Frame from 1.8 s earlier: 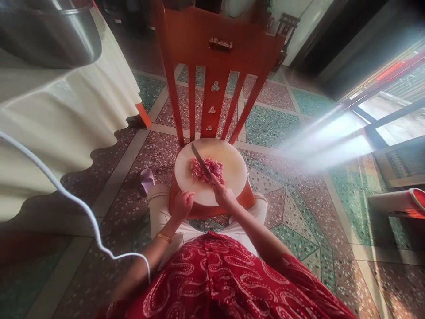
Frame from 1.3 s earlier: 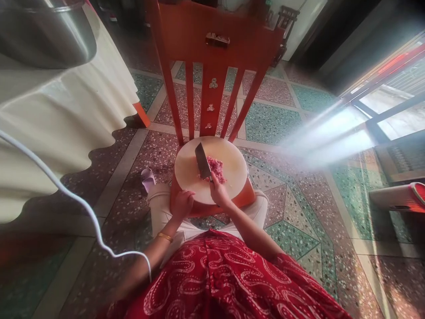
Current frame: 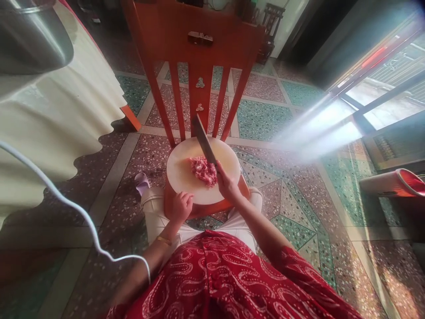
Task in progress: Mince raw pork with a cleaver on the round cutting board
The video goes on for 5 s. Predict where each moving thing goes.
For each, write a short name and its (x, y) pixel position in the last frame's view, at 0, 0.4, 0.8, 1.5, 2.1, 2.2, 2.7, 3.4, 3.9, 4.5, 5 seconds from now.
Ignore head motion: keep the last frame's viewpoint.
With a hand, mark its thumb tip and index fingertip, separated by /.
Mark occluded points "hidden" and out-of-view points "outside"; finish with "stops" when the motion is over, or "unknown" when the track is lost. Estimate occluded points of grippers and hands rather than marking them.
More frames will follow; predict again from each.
steel cleaver: (205, 142) (196, 164) (197, 161) (191, 165) (190, 166) (195, 168) (205, 162) (208, 161) (206, 162) (202, 164) (203, 151)
right hand: (218, 177)/(216, 164) (213, 181)/(209, 168) (211, 180)/(207, 168) (209, 183)/(206, 170) (210, 182)/(206, 171) (211, 182)/(207, 171) (221, 179)/(217, 168) stops

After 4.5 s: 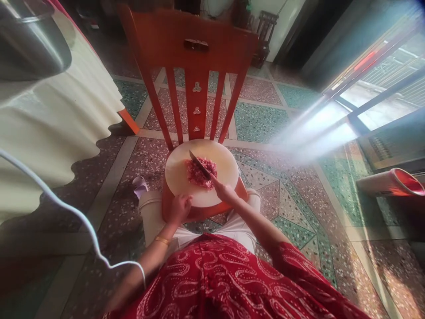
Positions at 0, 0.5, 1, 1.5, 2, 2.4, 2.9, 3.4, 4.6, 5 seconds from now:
steel cleaver: (200, 166) (201, 153) (200, 158) (205, 165) (220, 158) (232, 186) (200, 161) (197, 163) (194, 153) (199, 170)
left hand: (189, 199)/(193, 199) (189, 199)/(192, 199) (189, 199)/(193, 199) (190, 204)/(193, 200) (189, 204)/(193, 200) (190, 203)/(194, 200) (190, 202)/(193, 200) (191, 203)/(194, 200) (191, 207)/(195, 202) (192, 208)/(195, 203)
right hand: (216, 183)/(212, 171) (217, 182)/(214, 170) (217, 181)/(213, 170) (219, 181)/(215, 170) (231, 187)/(231, 177) (236, 206)/(237, 200) (209, 185)/(208, 174) (215, 183)/(212, 170) (213, 185)/(209, 173) (215, 187)/(211, 175)

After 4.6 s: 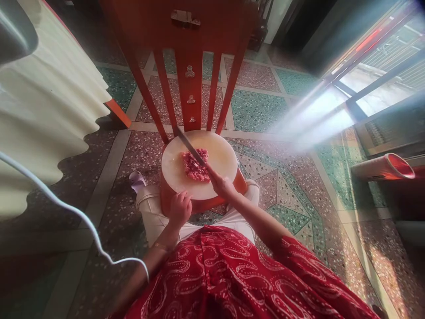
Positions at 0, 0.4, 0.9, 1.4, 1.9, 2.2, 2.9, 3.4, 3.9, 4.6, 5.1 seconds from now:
steel cleaver: (190, 147) (196, 164) (195, 150) (200, 146) (201, 158) (200, 157) (206, 154) (205, 153) (204, 153) (203, 152) (209, 137)
right hand: (211, 179)/(207, 167) (213, 181)/(208, 168) (215, 177)/(212, 166) (218, 173)/(214, 162) (217, 172)/(213, 163) (216, 172)/(212, 162) (220, 169)/(218, 161) (222, 167)/(219, 159) unknown

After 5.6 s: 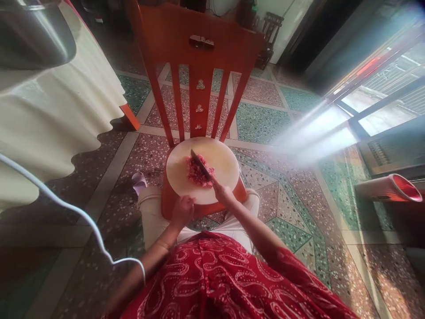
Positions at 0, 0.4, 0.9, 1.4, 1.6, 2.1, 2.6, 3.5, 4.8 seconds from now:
steel cleaver: (201, 166) (196, 170) (191, 170) (190, 172) (191, 190) (197, 163) (206, 133) (206, 164) (206, 154)
right hand: (216, 184)/(212, 172) (212, 191)/(208, 179) (213, 191)/(208, 180) (213, 195)/(208, 183) (219, 207)/(209, 196) (212, 179)/(209, 171) (222, 173)/(221, 160) (220, 181)/(218, 168) (221, 176)/(219, 165)

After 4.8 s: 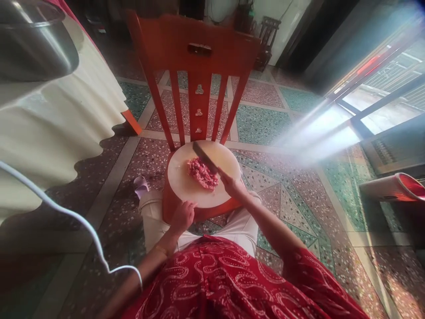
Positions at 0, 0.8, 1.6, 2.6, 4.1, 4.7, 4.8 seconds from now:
steel cleaver: (205, 158) (206, 163) (210, 149) (210, 160) (198, 155) (194, 158) (190, 155)
right hand: (220, 179)/(218, 168) (223, 178)/(221, 167) (223, 176)/(222, 165) (212, 184)/(213, 174) (215, 186)/(212, 175) (209, 182)/(206, 171) (209, 182)/(207, 171)

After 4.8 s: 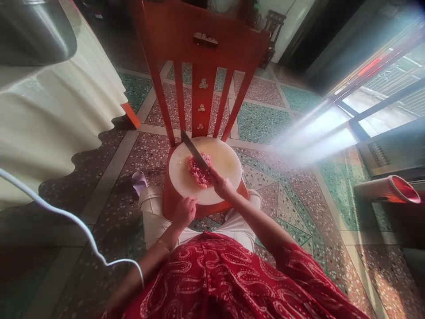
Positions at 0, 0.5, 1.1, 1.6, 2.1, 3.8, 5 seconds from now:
steel cleaver: (195, 152) (197, 165) (196, 165) (196, 180) (189, 169) (200, 166) (197, 161)
right hand: (212, 180)/(210, 169) (212, 183)/(210, 173) (212, 182)/(208, 171) (223, 203)/(217, 192) (212, 187)/(207, 178) (216, 182)/(212, 172) (212, 177)/(209, 166)

